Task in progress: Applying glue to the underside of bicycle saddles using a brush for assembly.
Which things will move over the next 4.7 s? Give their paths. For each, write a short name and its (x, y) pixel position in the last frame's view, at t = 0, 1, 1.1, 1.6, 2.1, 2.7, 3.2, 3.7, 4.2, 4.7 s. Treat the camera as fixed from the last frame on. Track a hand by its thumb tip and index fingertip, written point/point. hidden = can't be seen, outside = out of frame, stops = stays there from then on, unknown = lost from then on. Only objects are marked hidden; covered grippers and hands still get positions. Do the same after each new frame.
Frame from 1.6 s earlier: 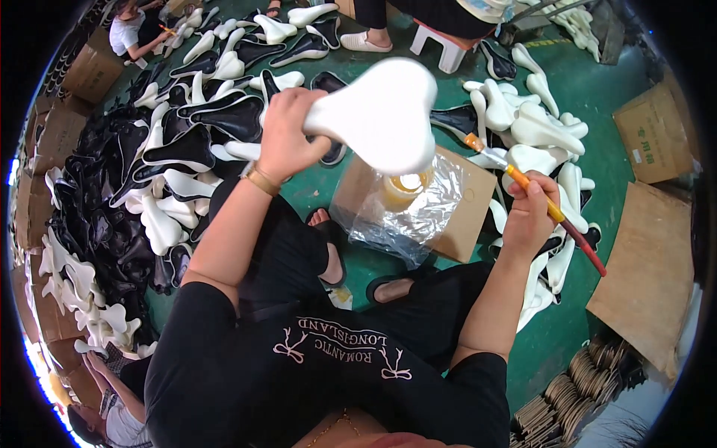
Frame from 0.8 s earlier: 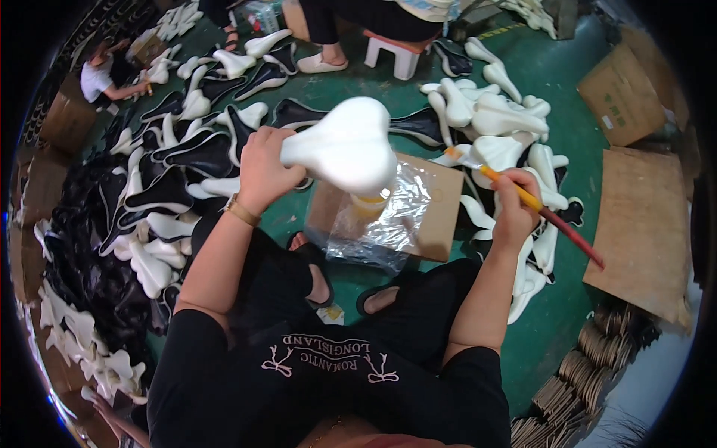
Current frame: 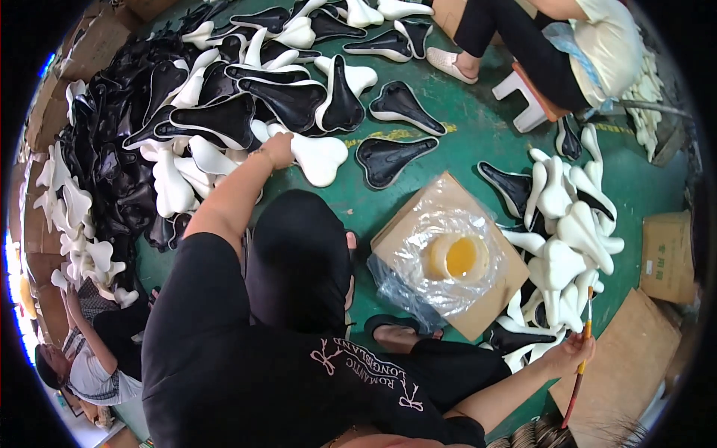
red and yellow glue brush: (585, 353) (549, 324) (540, 319) (532, 293) (528, 317) (539, 307) (544, 306) (512, 333) (485, 355) (512, 280)
white foam saddle with black underside: (310, 155) (308, 79) (357, 183) (424, 348) (443, 340) (462, 314) (476, 289) (507, 319) (512, 313) (439, 331)
left hand: (289, 153)/(290, 136) (272, 148)/(285, 113) (283, 237)/(321, 162) (383, 306)/(407, 261) (397, 297)/(420, 253) (388, 292)/(424, 226) (409, 278)/(428, 217) (453, 250)/(462, 218) (461, 229)/(470, 210) (426, 248)/(439, 224)
right hand: (590, 344)/(591, 336) (543, 298)/(545, 295) (525, 290)/(528, 286) (503, 273)/(506, 270) (503, 297)/(509, 294) (500, 290)/(502, 286) (516, 282)/(517, 281) (475, 309)/(481, 306) (444, 336)/(449, 334) (487, 269)/(489, 267)

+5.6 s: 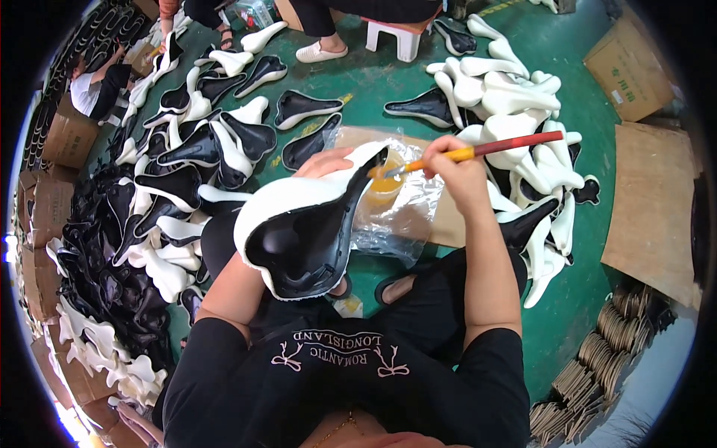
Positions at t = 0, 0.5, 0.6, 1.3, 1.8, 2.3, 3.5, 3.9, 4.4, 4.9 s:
red and yellow glue brush: (465, 153) (479, 163) (460, 173) (449, 212) (473, 183) (464, 174) (604, 203) (570, 169) (526, 160) (540, 202)
white foam saddle with black underside: (308, 222) (320, 201) (320, 201) (321, 174) (304, 163) (348, 148) (422, 115) stops
white foam saddle with black underside: (231, 155) (231, 155) (231, 155) (231, 155) (231, 155) (231, 155) (231, 155) (228, 147) (234, 114) (326, 229)
left hand: (348, 204)/(354, 167) (348, 179)/(356, 147) (346, 180)/(355, 147) (331, 136)/(326, 111) (291, 129)/(290, 107) (297, 160)/(297, 131) (384, 122)/(386, 98) (253, 166)/(244, 156) (246, 111)/(249, 105) (358, 194)/(344, 130)
right hand: (430, 155)/(430, 156) (450, 158)/(448, 158) (434, 171)/(433, 170) (397, 228)/(399, 225) (434, 178)/(436, 171) (430, 163)/(433, 153) (605, 191)/(604, 185) (567, 159)/(565, 155) (501, 129)/(504, 109) (504, 164)/(503, 148)

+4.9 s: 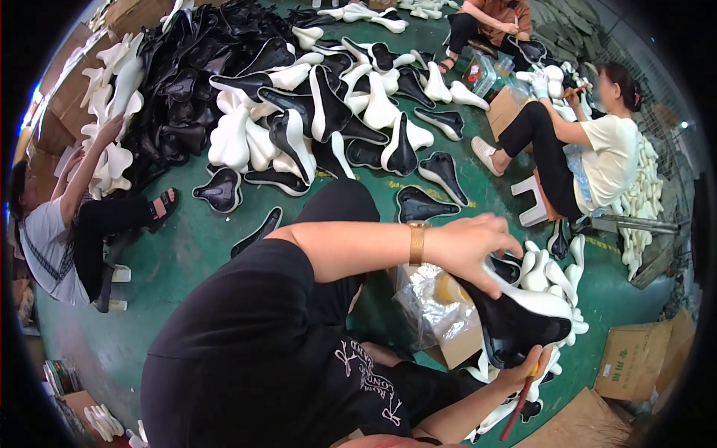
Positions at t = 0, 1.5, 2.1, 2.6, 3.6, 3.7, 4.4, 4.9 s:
red and yellow glue brush: (529, 381) (515, 330) (520, 329) (521, 328) (522, 332) (523, 332) (524, 331) (516, 320)
white foam saddle with black underside: (518, 314) (454, 276) (471, 265) (485, 263) (506, 218) (473, 218) (440, 272) (460, 272)
left hand: (488, 297)/(511, 259) (441, 270)/(439, 267) (430, 287)/(450, 250) (448, 285)/(465, 245) (474, 255)/(484, 227) (468, 253)/(477, 233) (454, 274)/(479, 260) (466, 266)/(487, 255)
right hand: (533, 346)/(537, 338) (497, 309)/(499, 308) (502, 307)/(499, 307) (510, 305)/(507, 306) (507, 307)/(509, 305) (509, 308)/(512, 306) (513, 305)/(510, 305) (498, 299)/(499, 300)

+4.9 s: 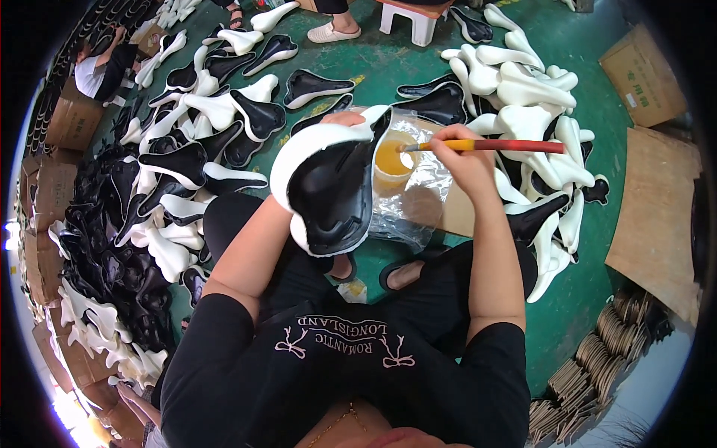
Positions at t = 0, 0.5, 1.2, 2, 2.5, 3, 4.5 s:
red and yellow glue brush: (476, 144) (472, 147) (439, 184) (455, 167) (517, 177) (606, 206) (432, 130)
white foam saddle with black underside: (330, 181) (336, 176) (325, 146) (367, 131) (356, 124) (503, 33) hidden
white foam saddle with black underside: (179, 164) (179, 164) (179, 164) (179, 164) (179, 164) (179, 164) (189, 93)
left hand: (358, 154)/(362, 124) (367, 148)/(371, 123) (339, 101)/(331, 77) (317, 137)/(324, 107) (303, 136)/(305, 104) (459, 53)/(450, 28) (266, 98)/(298, 111)
right hand: (433, 144)/(436, 142) (434, 147)/(434, 147) (397, 198)/(401, 192) (421, 152)/(424, 142) (479, 154)/(481, 145) (603, 179)/(603, 177) (392, 94)/(403, 62)

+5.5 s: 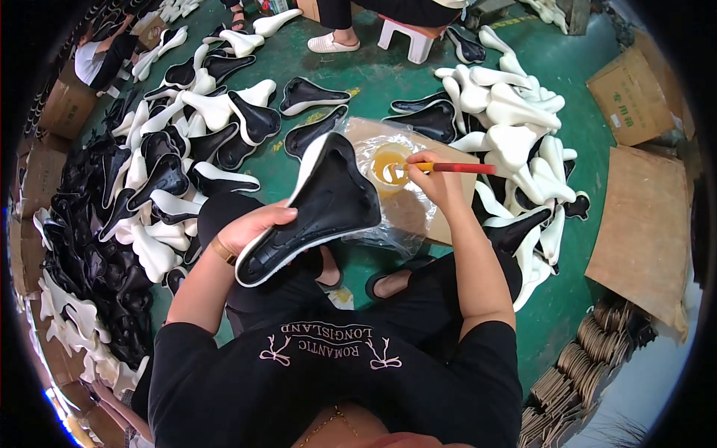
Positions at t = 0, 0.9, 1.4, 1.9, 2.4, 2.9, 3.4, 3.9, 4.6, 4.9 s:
red and yellow glue brush: (446, 167) (478, 178) (443, 175) (477, 182) (455, 199) (466, 175) (473, 168) (475, 168) (473, 170) (475, 180)
white foam saddle with black underside: (319, 207) (335, 181) (342, 156) (347, 155) (365, 129) (281, 113) (288, 189) (322, 209) (332, 180) (334, 177)
left hand: (291, 205)/(311, 207) (312, 203)/(328, 174) (329, 209)/(323, 152) (342, 208)/(333, 149) (355, 135)/(361, 117) (341, 157)/(337, 129) (355, 189)/(362, 150) (360, 181)/(375, 152) (342, 145)/(354, 124) (367, 142)/(372, 117)
right hand: (412, 166)/(413, 161) (435, 178)/(430, 173) (414, 173)/(413, 169) (430, 175)/(425, 170) (406, 197)/(401, 193) (426, 167)/(426, 164) (434, 157)/(431, 153) (433, 166)/(427, 166) (445, 164)/(441, 163) (435, 181)/(431, 179)

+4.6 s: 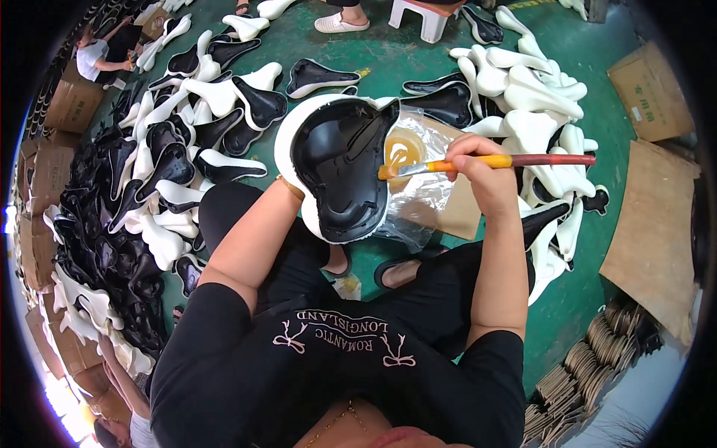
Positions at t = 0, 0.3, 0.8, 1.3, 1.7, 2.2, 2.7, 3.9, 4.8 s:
red and yellow glue brush: (488, 162) (491, 175) (447, 190) (543, 164) (503, 175) (606, 209) (600, 183) (559, 182) (424, 56)
white foam saddle with black underside: (338, 166) (340, 163) (331, 130) (359, 96) (374, 122) (418, 77) (503, 53) hidden hidden
white foam saddle with black underside: (260, 103) (260, 103) (260, 103) (260, 103) (260, 103) (255, 101) (252, 100) (317, 66) (274, 72)
white foam saddle with black underside: hidden hidden hidden hidden hidden hidden hidden (447, 24) (376, 47)
left hand: (345, 130)/(359, 107) (371, 127)/(377, 100) (341, 89)/(333, 62) (300, 116)/(296, 81) (321, 124)/(329, 94) (363, 99)/(355, 71) (253, 117)/(250, 102) (295, 101)/(306, 99) (262, 83)/(285, 81)
right hand: (458, 153)/(453, 152) (446, 174)/(440, 171) (422, 195)/(416, 192) (532, 147)/(528, 137) (462, 156)/(462, 149) (587, 171)/(587, 164) (606, 181)/(604, 174) (553, 138)/(531, 125) (418, 60)/(421, 52)

